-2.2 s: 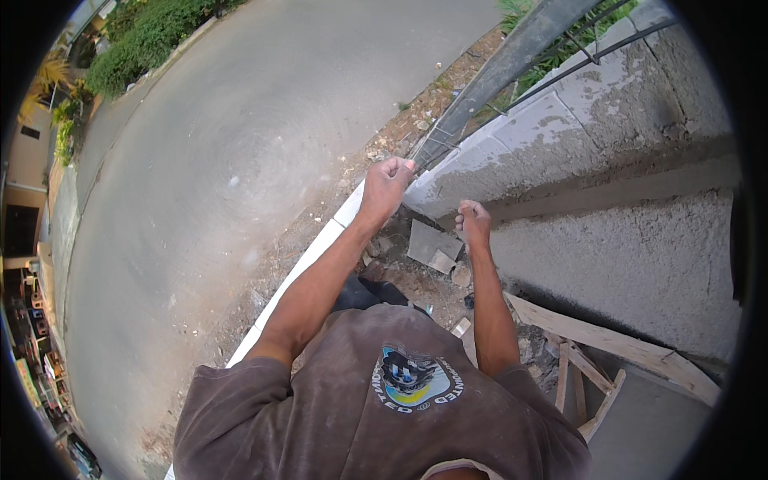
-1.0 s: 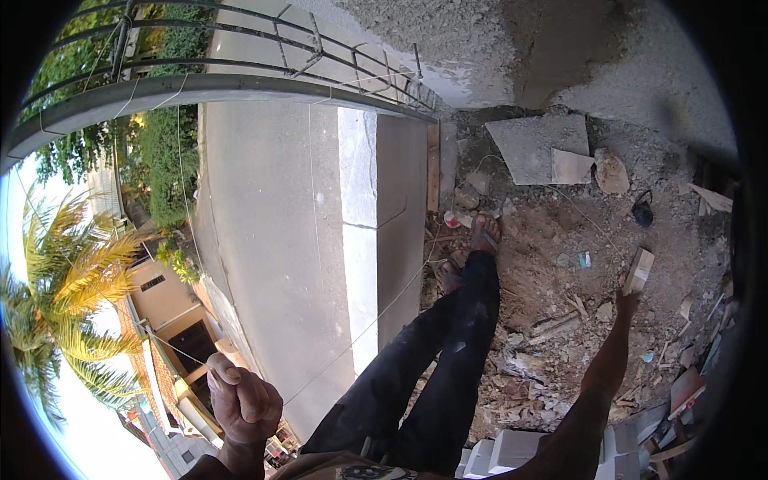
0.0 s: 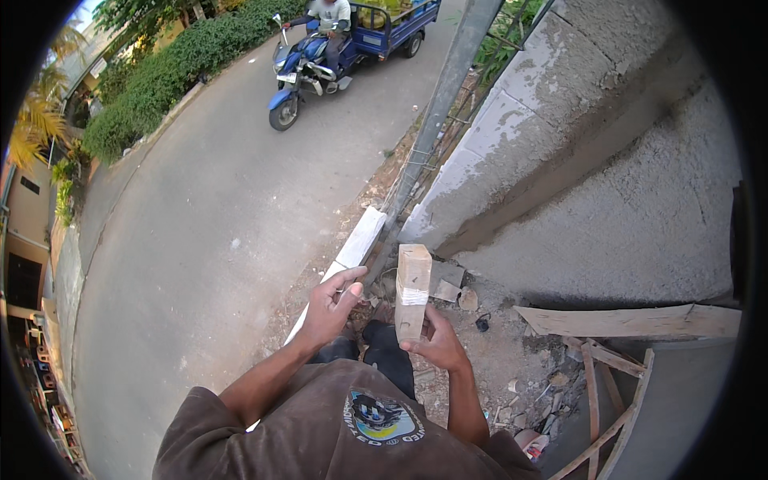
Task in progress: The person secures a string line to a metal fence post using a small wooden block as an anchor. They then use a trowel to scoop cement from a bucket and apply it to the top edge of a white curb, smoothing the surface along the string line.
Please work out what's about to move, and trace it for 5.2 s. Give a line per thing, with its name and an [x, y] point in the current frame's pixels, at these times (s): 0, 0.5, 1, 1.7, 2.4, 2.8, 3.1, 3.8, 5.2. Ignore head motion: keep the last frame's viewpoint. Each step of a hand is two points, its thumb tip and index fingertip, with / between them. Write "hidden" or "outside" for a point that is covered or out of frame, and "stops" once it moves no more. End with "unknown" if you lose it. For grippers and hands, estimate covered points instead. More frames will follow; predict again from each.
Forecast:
small wooden block wound with string: [413, 292] [282, 313] [231, 369] outside outside outside outside outside hidden
thin white string line: [374, 283] [333, 252] [316, 257] outside outside outside outside outside hidden
left hand: [361, 288]/[364, 272] [340, 313]/[338, 291] [296, 285]/[314, 268] outside outside outside outside outside unknown
right hand: [403, 347]/[410, 305] [370, 281]/[352, 252] [323, 260]/[320, 261] [247, 379]/[254, 372] [241, 475]/[241, 465] outside outside outside outside

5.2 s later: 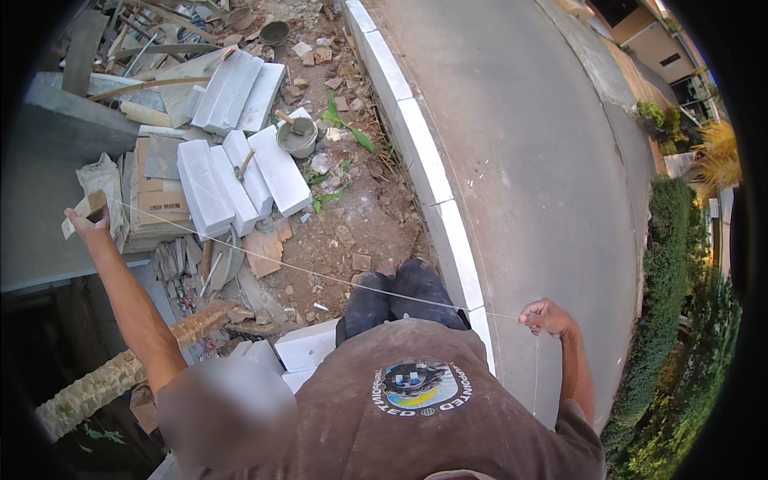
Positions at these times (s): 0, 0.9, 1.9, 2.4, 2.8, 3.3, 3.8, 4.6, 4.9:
small wooden block wound with string: [86, 211] [225, 153] [294, 47] [254, 36] [285, 22] [330, 23] [337, 18] stops
thin white string line: [324, 277] [333, 76] outside outside outside outside outside outside outside
left hand: [70, 206]/[85, 198] [210, 149]/[203, 142] [270, 18]/[276, 8] [245, 15]/[247, 5] outside outside outside outside outside
right hand: [523, 315]/[527, 322] [437, 52]/[448, 66] outside outside outside outside outside outside outside

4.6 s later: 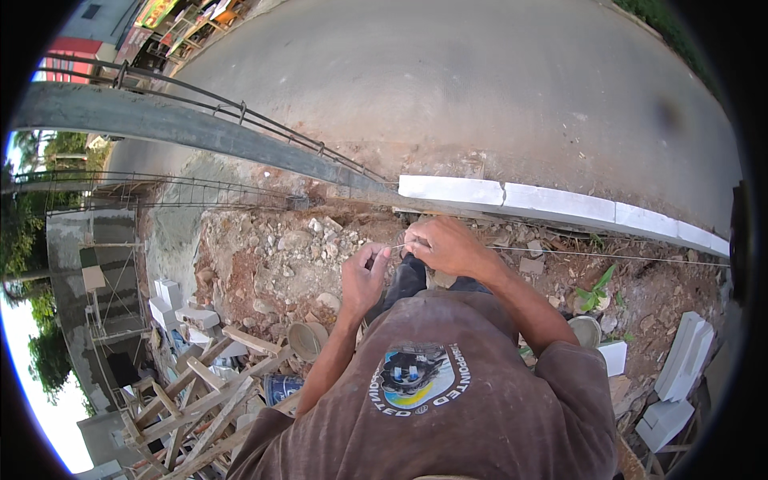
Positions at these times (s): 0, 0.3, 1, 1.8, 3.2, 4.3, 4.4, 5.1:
thin white string line: [401, 246] [389, 231] [363, 199] [350, 219] [254, 322] [447, 142] [448, 143] [334, 163]
left hand: [388, 251]/[388, 253] [383, 232]/[381, 235] [356, 227]/[358, 231] [360, 303]/[370, 291] outside/[229, 472] [322, 158]/[344, 158] [324, 156]/[346, 158] [309, 183]/[316, 174]
right hand: [413, 249]/[415, 246] [397, 237]/[401, 234] [376, 174]/[384, 175] [344, 163]/[352, 162] [310, 204]/[316, 198] [355, 141]/[363, 146] [354, 141]/[363, 146] [356, 152]/[365, 156]

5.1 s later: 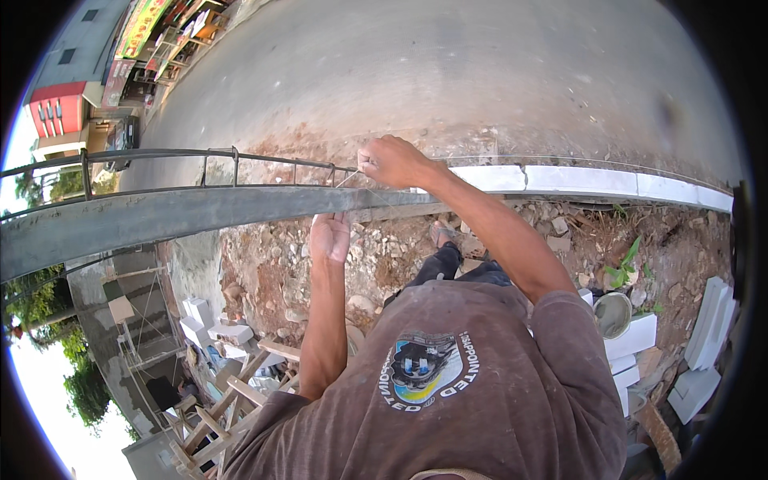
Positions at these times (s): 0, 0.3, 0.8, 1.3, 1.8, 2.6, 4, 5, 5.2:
thin white string line: [348, 179] [356, 180] [355, 200] [352, 200] [350, 202] [346, 220] [383, 205] [390, 202] [392, 202]
left hand: [324, 202]/[330, 192] [323, 203]/[326, 196] [332, 216]/[332, 221] [344, 228]/[344, 229] [336, 238]/[337, 236] [340, 242]/[341, 243] [395, 215]/[395, 213] [398, 213]/[401, 215] [399, 215]/[402, 216]
right hand: [370, 165]/[380, 168] [376, 169]/[381, 172] [379, 192]/[380, 189] [388, 180]/[385, 173] [392, 180]/[388, 180] [398, 188]/[396, 188] [395, 201]/[396, 201] [391, 192]/[392, 189] [392, 193]/[394, 192]

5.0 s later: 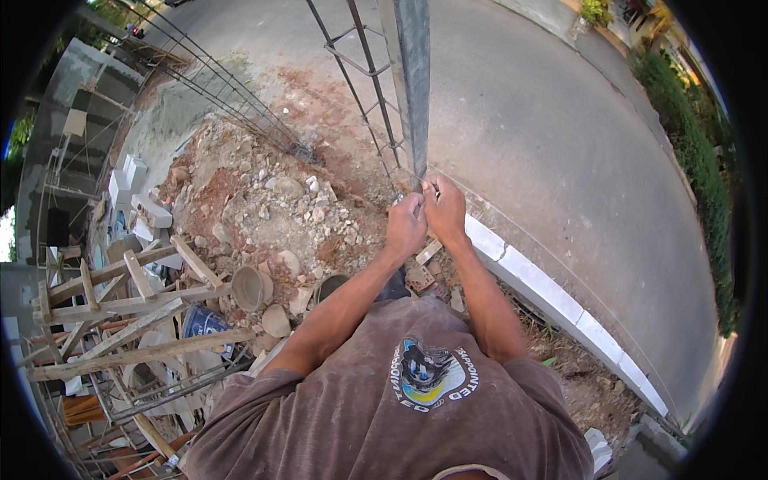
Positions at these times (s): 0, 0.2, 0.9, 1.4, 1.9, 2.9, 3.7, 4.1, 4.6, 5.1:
thin white string line: [422, 190] [424, 191] [420, 191] [415, 201] [403, 207] [438, 149] [409, 178] [419, 180] [418, 190] [424, 195]
left hand: [424, 203]/[424, 206] [424, 204]/[424, 207] [422, 206]/[421, 208] [421, 218]/[419, 219] [376, 206]/[373, 203] [424, 143]/[435, 152] [373, 156]/[380, 152] [373, 157]/[379, 153] [377, 160]/[382, 158] [379, 155]/[383, 151]
right hand: [430, 183]/[431, 182] [430, 184]/[429, 185] [425, 185]/[427, 187] [423, 196]/[426, 192] [437, 196]/[433, 193] [439, 126]/[429, 128] [403, 197]/[395, 196] [434, 192]/[423, 193] [445, 212]/[432, 218] [462, 225]/[452, 227]

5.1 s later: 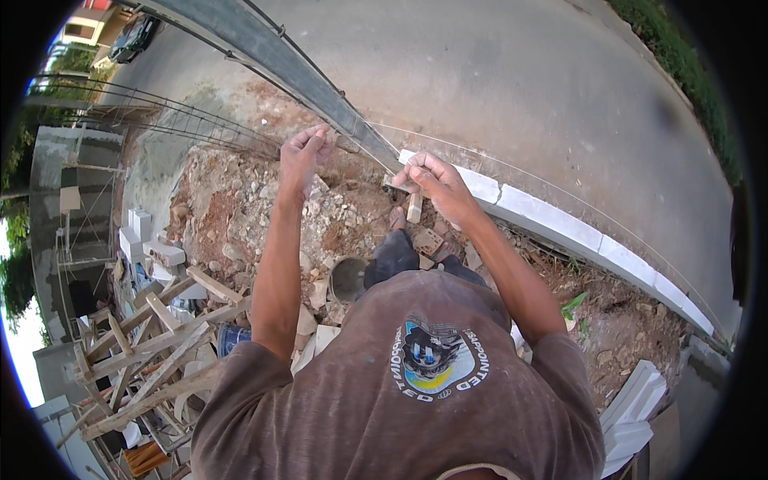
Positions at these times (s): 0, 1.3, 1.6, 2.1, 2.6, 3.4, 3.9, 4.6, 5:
thin white string line: [372, 154] [409, 132] [412, 139] [358, 152] [344, 159] [346, 144] [362, 156] [361, 160] [356, 136]
left hand: [321, 132]/[326, 127] [328, 132]/[333, 127] [324, 133]/[330, 130] [306, 168]/[312, 165] [339, 180]/[343, 183] [330, 161]/[340, 163] [349, 145]/[357, 145] stops
right hand: [413, 170]/[405, 176] [481, 147]/[475, 157] [485, 160]/[479, 168] [375, 183]/[363, 180] [355, 203]/[350, 195] [360, 149]/[359, 153] [376, 175]/[375, 176] [375, 176]/[375, 178] [369, 124]/[365, 128]

